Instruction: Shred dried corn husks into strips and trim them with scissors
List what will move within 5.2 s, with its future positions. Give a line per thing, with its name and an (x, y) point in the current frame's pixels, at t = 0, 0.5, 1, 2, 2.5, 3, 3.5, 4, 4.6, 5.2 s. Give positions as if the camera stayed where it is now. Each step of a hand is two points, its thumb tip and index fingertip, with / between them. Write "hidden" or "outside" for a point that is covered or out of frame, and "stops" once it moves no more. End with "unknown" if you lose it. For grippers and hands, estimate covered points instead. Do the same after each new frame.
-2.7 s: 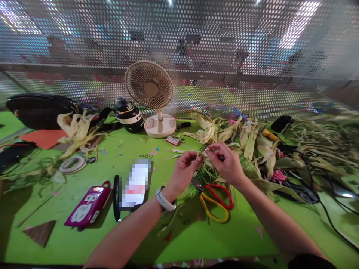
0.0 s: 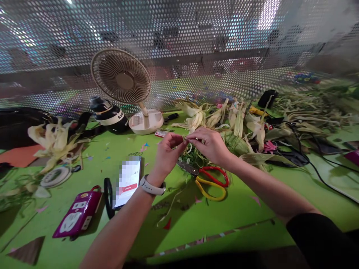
small knotted bundle of corn husk strips: (187, 141) (188, 141) (190, 140) (192, 143) (192, 144) (189, 141) (189, 138) (190, 137) (194, 142) (196, 143)
left hand: (192, 143)/(182, 140) (193, 143)/(184, 139) (194, 145)/(187, 140) (192, 145)/(193, 142) (192, 145)/(191, 143) (190, 141)/(186, 139) (189, 139)/(186, 138) (192, 139)/(187, 149) (193, 144)/(193, 149) (197, 145)/(189, 150)
right hand: (190, 140)/(184, 142) (190, 138)/(188, 138) (193, 140)/(192, 137) (198, 142)/(190, 133) (196, 142)/(188, 136) (199, 119)/(203, 135) (200, 122)/(202, 129) (195, 128)/(196, 134) (199, 128)/(199, 131) (200, 131)/(198, 131)

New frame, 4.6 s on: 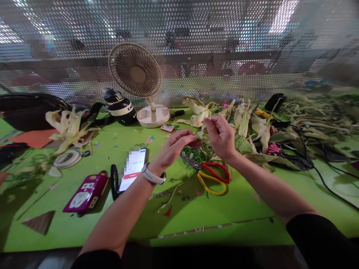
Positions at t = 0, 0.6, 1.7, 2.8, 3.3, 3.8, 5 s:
small knotted bundle of corn husk strips: (200, 134) (201, 136) (200, 133) (195, 132) (190, 128) (192, 130) (188, 127)
left hand: (199, 136)/(198, 141) (202, 137)/(195, 142) (201, 133)/(198, 134) (196, 131)/(197, 137) unknown
right hand: (206, 121)/(205, 125) (206, 125)/(204, 125) (206, 124)/(206, 127) (201, 128)/(200, 130) (195, 128)/(198, 135) (197, 127)/(198, 131) (202, 122)/(202, 117)

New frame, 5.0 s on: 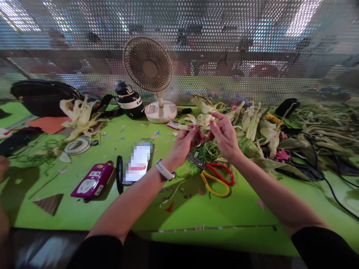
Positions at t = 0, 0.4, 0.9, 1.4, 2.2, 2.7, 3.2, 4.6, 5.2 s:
small knotted bundle of corn husk strips: (196, 126) (192, 125) (194, 127) (203, 135) (197, 127) (198, 127) (203, 133) (202, 135) (197, 128)
left hand: (200, 127)/(199, 131) (196, 126)/(196, 124) (200, 127)/(198, 128) (213, 141)/(208, 144) (202, 129)/(194, 131) (202, 127)/(197, 130) (210, 139)/(205, 141) (211, 143)/(206, 149) (195, 126)/(196, 127)
right hand: (212, 122)/(211, 116) (196, 137)/(201, 143) (218, 121)/(220, 133) (206, 127)/(205, 132) (205, 128)/(211, 138) (205, 127)/(210, 138) (208, 130)/(214, 139) (205, 130)/(213, 139) (206, 130)/(201, 128)

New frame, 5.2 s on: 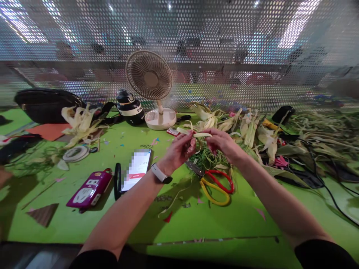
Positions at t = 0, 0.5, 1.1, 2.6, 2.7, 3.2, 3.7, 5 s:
small knotted bundle of corn husk strips: (196, 134) (194, 136) (198, 138) (204, 147) (205, 144) (198, 137) (199, 137) (195, 139)
left hand: (194, 133)/(195, 134) (193, 133)/(192, 136) (198, 137)/(200, 137) (210, 150)/(208, 153) (208, 146)/(207, 144) (200, 139)/(200, 142) (203, 141)/(202, 143) (195, 140)/(197, 143)
right hand: (205, 137)/(200, 135) (197, 142)/(199, 149) (206, 134)/(207, 139) (203, 134)/(210, 144) (213, 125)/(213, 137) (198, 142)/(201, 148) (204, 134)/(209, 141) (202, 146)/(199, 146)

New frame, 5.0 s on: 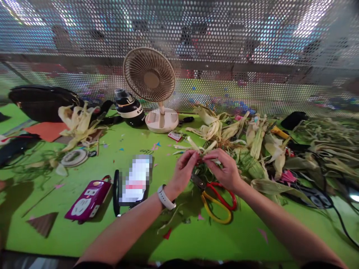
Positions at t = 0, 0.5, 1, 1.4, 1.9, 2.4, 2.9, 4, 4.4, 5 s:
left hand: (200, 154)/(200, 156) (204, 158)/(202, 163) (206, 159)/(204, 161) (204, 159)/(204, 157) (201, 156)/(200, 156) (193, 152)/(194, 153) (202, 160)/(201, 158) (200, 158)/(201, 159) (198, 156)/(196, 158) (194, 151)/(198, 156)
right hand: (206, 161)/(203, 161) (209, 150)/(208, 158) (212, 148)/(211, 156) (205, 157)/(206, 162) (206, 157)/(205, 155) (204, 168)/(195, 159) (201, 171)/(193, 170) (208, 161)/(205, 150) (202, 163)/(204, 153) (202, 161)/(198, 163)

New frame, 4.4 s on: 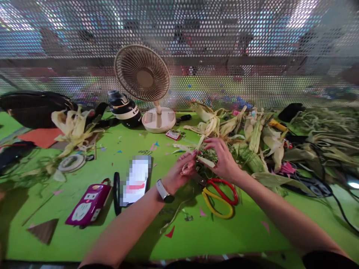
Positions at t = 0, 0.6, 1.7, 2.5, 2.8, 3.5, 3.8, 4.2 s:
small knotted bundle of corn husk strips: (199, 154) (197, 153) (196, 150) (201, 149) (200, 147) (200, 150) (194, 147) (192, 147)
left hand: (196, 154)/(195, 156) (193, 149)/(197, 153) (197, 152)/(197, 153) (201, 155)/(200, 151) (201, 154)/(198, 148) (201, 155)/(199, 151) (194, 149)/(194, 147) (195, 149)/(195, 147)
right hand: (201, 160)/(202, 150) (201, 158)/(197, 160) (201, 158)/(197, 161) (205, 151)/(201, 150) (213, 146)/(209, 143) (210, 147)/(209, 142) (198, 164)/(198, 163) (200, 160)/(199, 160)

